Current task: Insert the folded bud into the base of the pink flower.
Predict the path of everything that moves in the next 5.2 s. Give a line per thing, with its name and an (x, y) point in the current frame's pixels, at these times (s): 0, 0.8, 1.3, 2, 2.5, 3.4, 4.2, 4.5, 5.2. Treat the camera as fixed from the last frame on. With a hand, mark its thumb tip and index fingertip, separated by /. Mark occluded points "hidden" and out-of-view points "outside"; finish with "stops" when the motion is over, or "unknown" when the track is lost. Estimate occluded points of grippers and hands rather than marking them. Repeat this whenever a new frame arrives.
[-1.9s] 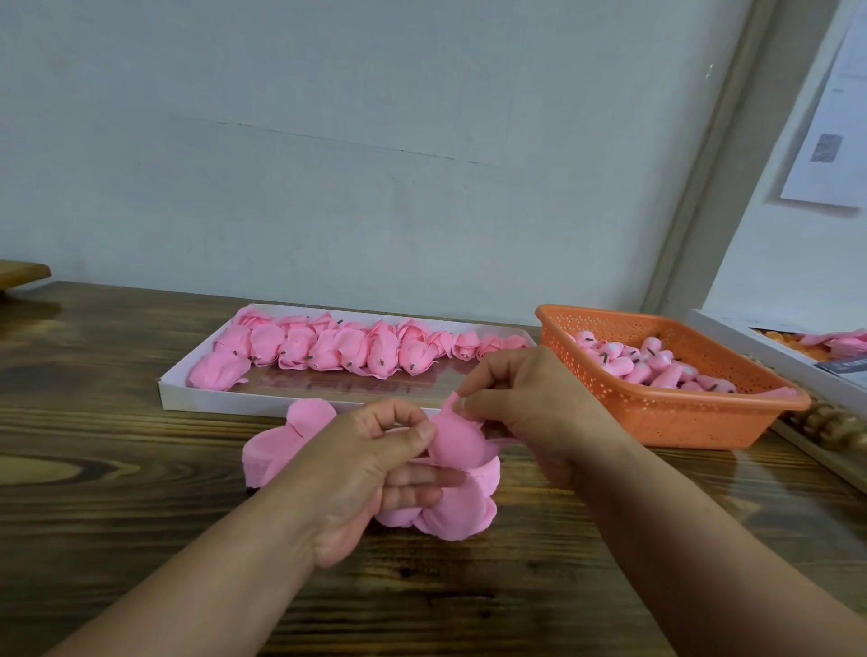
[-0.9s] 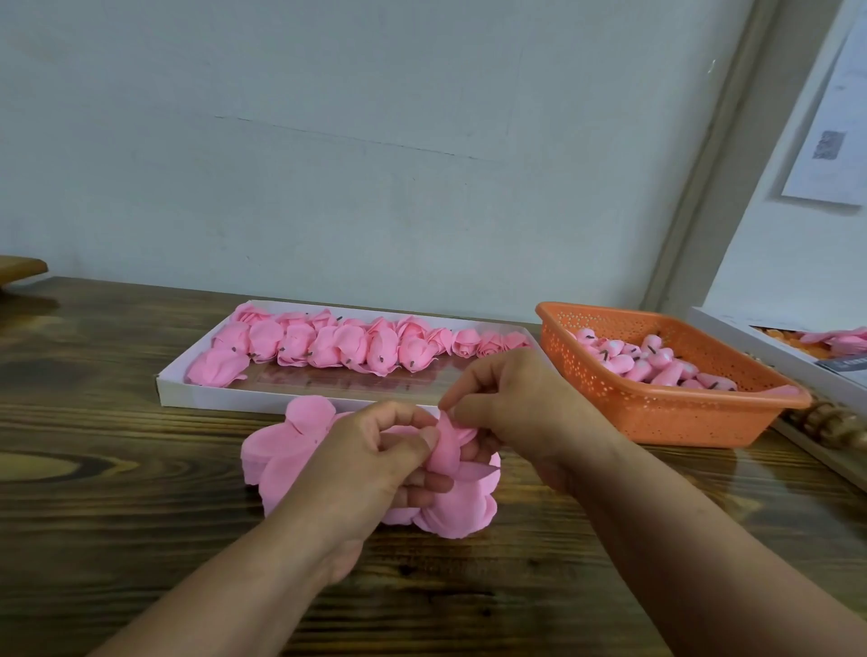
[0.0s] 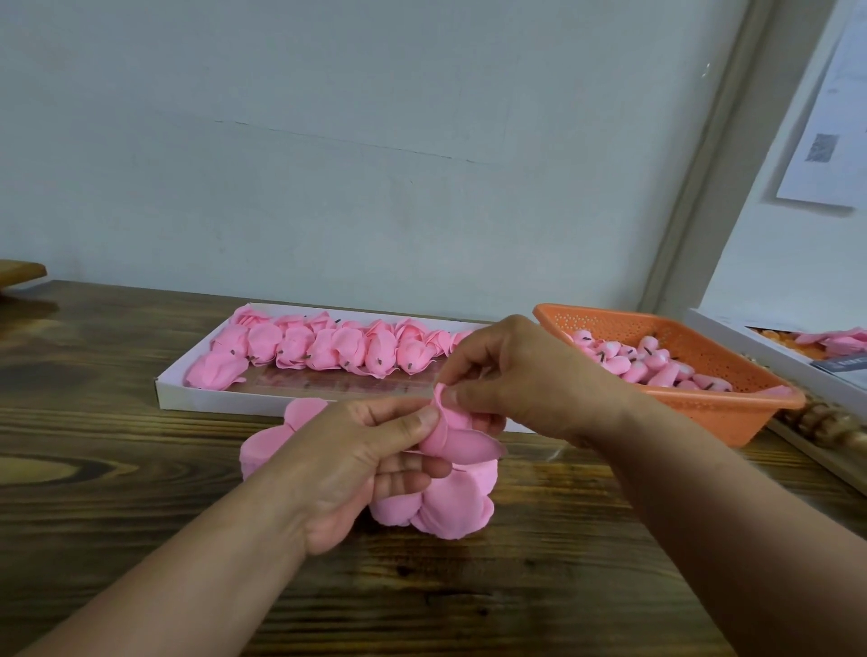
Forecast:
pink foam rose: (454, 428) (452, 463) (445, 444) (450, 440) (455, 451) (461, 473) (468, 487) (469, 489) (459, 449)
left hand: (439, 422)/(457, 428) (447, 435)/(471, 461) (429, 443)/(463, 434) (460, 485)/(477, 450) (453, 469)/(478, 456) (476, 463)/(454, 438) (450, 461)/(491, 478) (457, 463)/(496, 479) (444, 438)/(473, 464)
right hand: (444, 394)/(440, 399) (444, 423)/(444, 420) (456, 411)/(454, 416) (460, 414)/(462, 417) (462, 420)/(461, 422) (457, 435)/(457, 441) (453, 449)/(458, 451) (444, 432)/(448, 439) (470, 451)/(476, 472)

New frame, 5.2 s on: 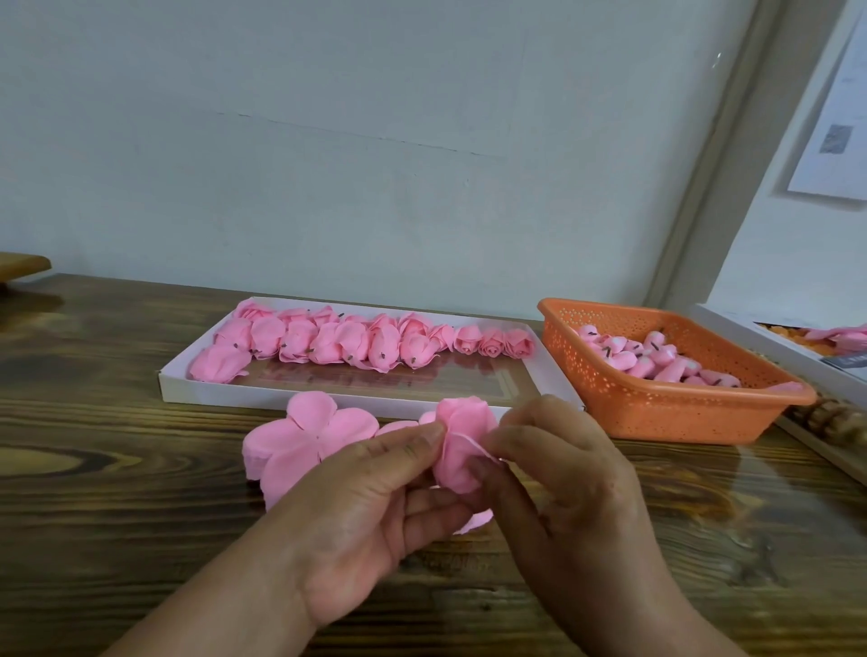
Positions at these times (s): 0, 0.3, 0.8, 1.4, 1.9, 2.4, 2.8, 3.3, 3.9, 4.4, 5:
pink foam rose: (463, 443) (464, 443) (462, 442) (488, 489) (482, 491) (486, 496) (480, 493) (458, 459) (466, 453) (438, 442) (454, 435)
left hand: (449, 432)/(477, 458) (460, 421)/(494, 448) (478, 485)/(491, 469) (491, 535)/(515, 525) (480, 491)/(517, 512) (471, 489)/(515, 498) (491, 494)/(507, 522) (467, 475)/(491, 492) (481, 471)/(493, 495) (462, 438)/(484, 462) (456, 467)/(484, 475)
right hand: (475, 445)/(481, 466) (483, 435)/(487, 457) (476, 427)/(490, 427) (491, 498)/(455, 456) (488, 497)/(457, 457) (482, 487)/(464, 452) (469, 463)/(461, 461) (520, 386)/(519, 398) (472, 479)/(479, 455) (434, 482)/(440, 443) (451, 460)/(450, 432)

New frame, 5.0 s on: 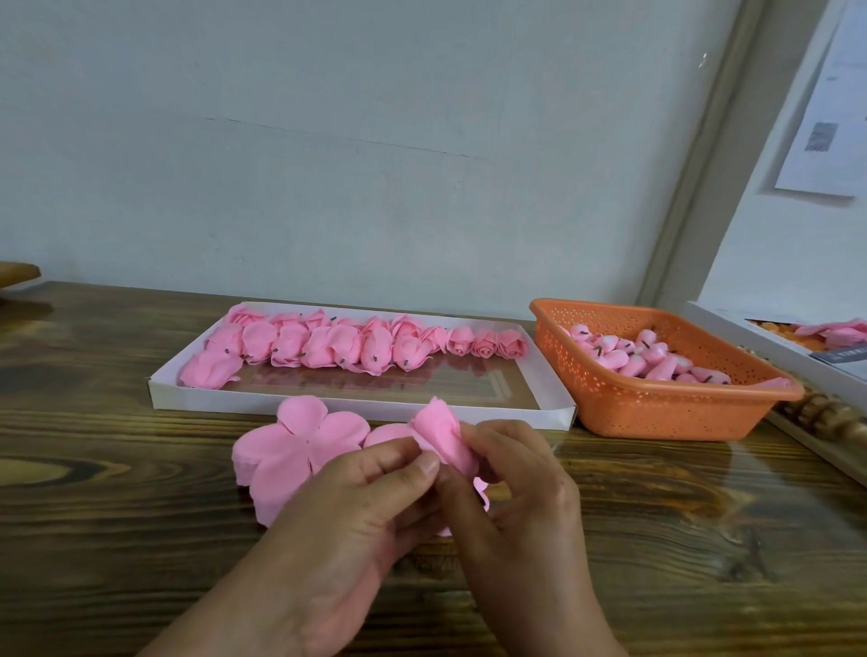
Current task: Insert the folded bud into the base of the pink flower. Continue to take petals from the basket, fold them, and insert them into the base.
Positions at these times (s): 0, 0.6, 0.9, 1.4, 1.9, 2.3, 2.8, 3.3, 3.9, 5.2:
pink foam rose: (442, 438) (435, 434) (400, 453) (399, 445) (386, 453) (324, 389) hidden hidden hidden hidden
left hand: (442, 469)/(472, 476) (445, 457)/(472, 464) (445, 447)/(478, 450) (424, 398)/(456, 390) (460, 438)/(470, 449) (352, 306)/(352, 397) (267, 308)/(273, 334) (250, 359)/(230, 348) (276, 375)/(216, 338) (303, 364)/(250, 353)
right hand: (438, 462)/(438, 434) (422, 462)/(418, 443) (393, 492)/(406, 469) (406, 469)/(411, 436) (372, 514)/(375, 485) (424, 450)/(438, 410) (514, 429)/(526, 389) (511, 441)/(513, 407) (507, 439)/(504, 415) (649, 382)/(653, 372)

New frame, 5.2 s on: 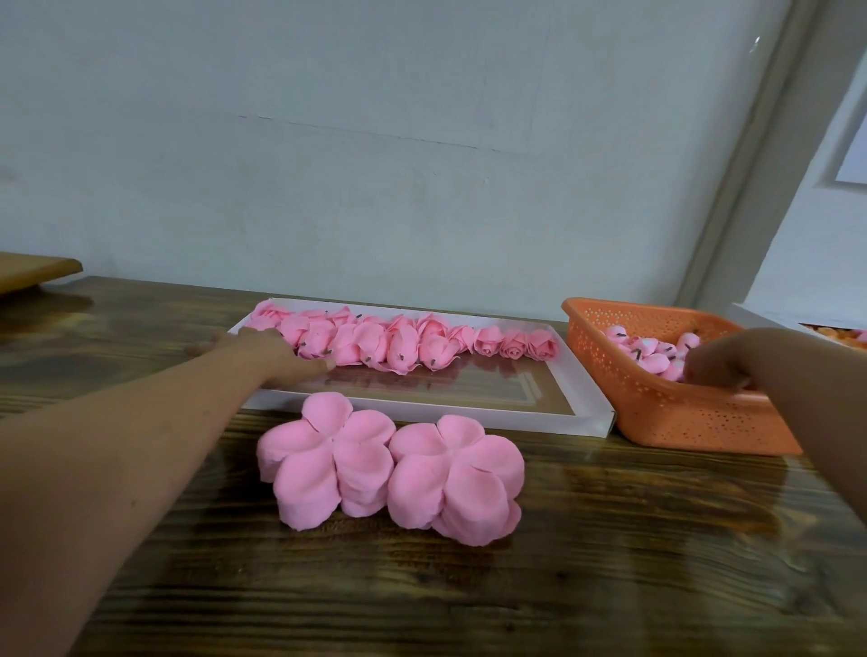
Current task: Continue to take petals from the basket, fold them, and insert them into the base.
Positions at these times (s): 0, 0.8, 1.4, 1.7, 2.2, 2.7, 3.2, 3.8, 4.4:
folded pink bud: hidden (665, 287) (566, 340) (500, 363) (515, 375) (530, 360) (513, 378) (523, 370) (511, 376)
pink five-petal sheet: (454, 459) (456, 460) (457, 460) (470, 439) (486, 417) (480, 417) (481, 422) (485, 414) (490, 422)
left hand: (329, 360)/(277, 348) (437, 436)/(434, 431) (429, 441)/(419, 444) (454, 419)/(459, 407) (452, 442)/(490, 399) (457, 428)/(499, 389) (465, 434)/(495, 396) (461, 381)/(481, 385) (478, 406)/(484, 410)
right hand: (696, 388)/(699, 377) (658, 278)/(675, 290) (551, 360)/(552, 342) (487, 389)/(487, 372) (507, 396)/(498, 382) (518, 376)/(514, 365) (506, 395)/(497, 376) (507, 385)/(507, 379) (502, 392)/(508, 397)

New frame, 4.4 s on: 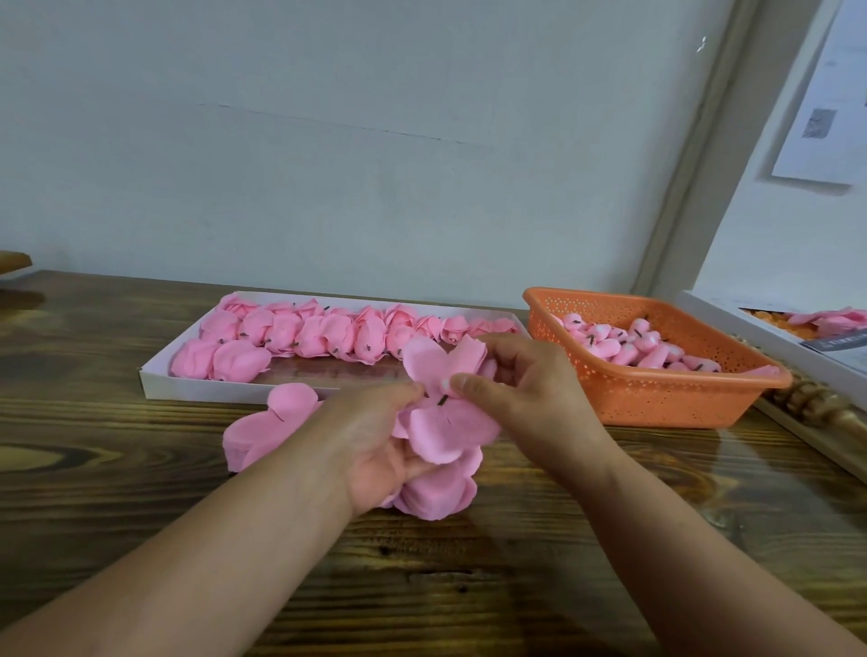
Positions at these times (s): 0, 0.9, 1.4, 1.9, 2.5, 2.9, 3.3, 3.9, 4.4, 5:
folded pink bud: (465, 363) (452, 404) (455, 397) (452, 392) (442, 406) (434, 405) (440, 412) (446, 427) (438, 447) (423, 449)
pink five-petal sheet: (443, 406) (447, 430) (450, 435) (436, 436) (426, 431) (432, 441) (434, 450) (435, 460) (435, 472) (421, 478)
left hand: (435, 393)/(441, 396) (445, 419)/(453, 417) (451, 417)/(459, 423) (439, 414)/(454, 410) (428, 436)/(441, 425) (431, 420)/(451, 419) (434, 421)/(457, 425) (452, 444)/(462, 445) (415, 436)/(439, 436) (420, 458)/(435, 463)
right hand: (456, 378)/(462, 383) (442, 422)/(443, 362) (443, 418)/(452, 397) (437, 408)/(437, 388) (435, 406)/(442, 401) (446, 407)/(443, 407) (457, 395)/(453, 411) (439, 425)/(434, 412) (448, 428)/(445, 429) (441, 445)/(437, 446)

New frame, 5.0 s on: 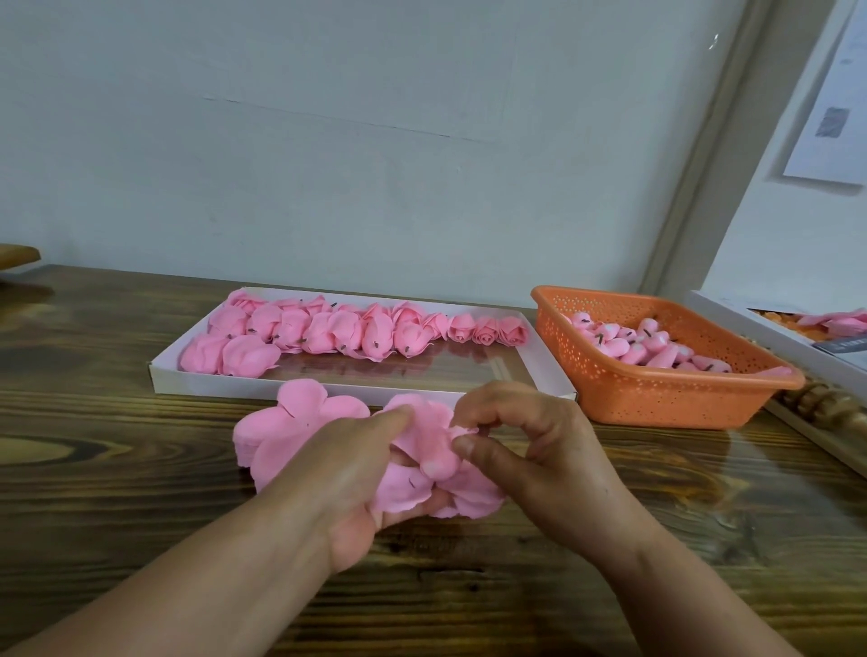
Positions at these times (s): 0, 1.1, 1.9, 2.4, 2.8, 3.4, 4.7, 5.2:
folded pink bud: (436, 446) (459, 437) (445, 438) (450, 423) (451, 395) (448, 425) (453, 413) (460, 402)
pink five-petal sheet: (433, 475) (458, 485) (452, 487) (453, 465) (449, 426) (461, 456) (472, 464) (474, 458)
left hand: (432, 455)/(449, 461) (471, 452)/(486, 449) (460, 428)/(471, 463) (458, 410)/(466, 439) (435, 410)/(456, 407) (427, 402)/(459, 419) (453, 430)/(484, 438) (458, 406)/(479, 405)
right hand: (455, 443)/(450, 443) (460, 421)/(455, 403) (452, 416)/(459, 429) (460, 401)/(450, 408) (469, 377)/(457, 393) (464, 403)/(439, 412) (449, 391)/(432, 378) (455, 382)/(467, 381)

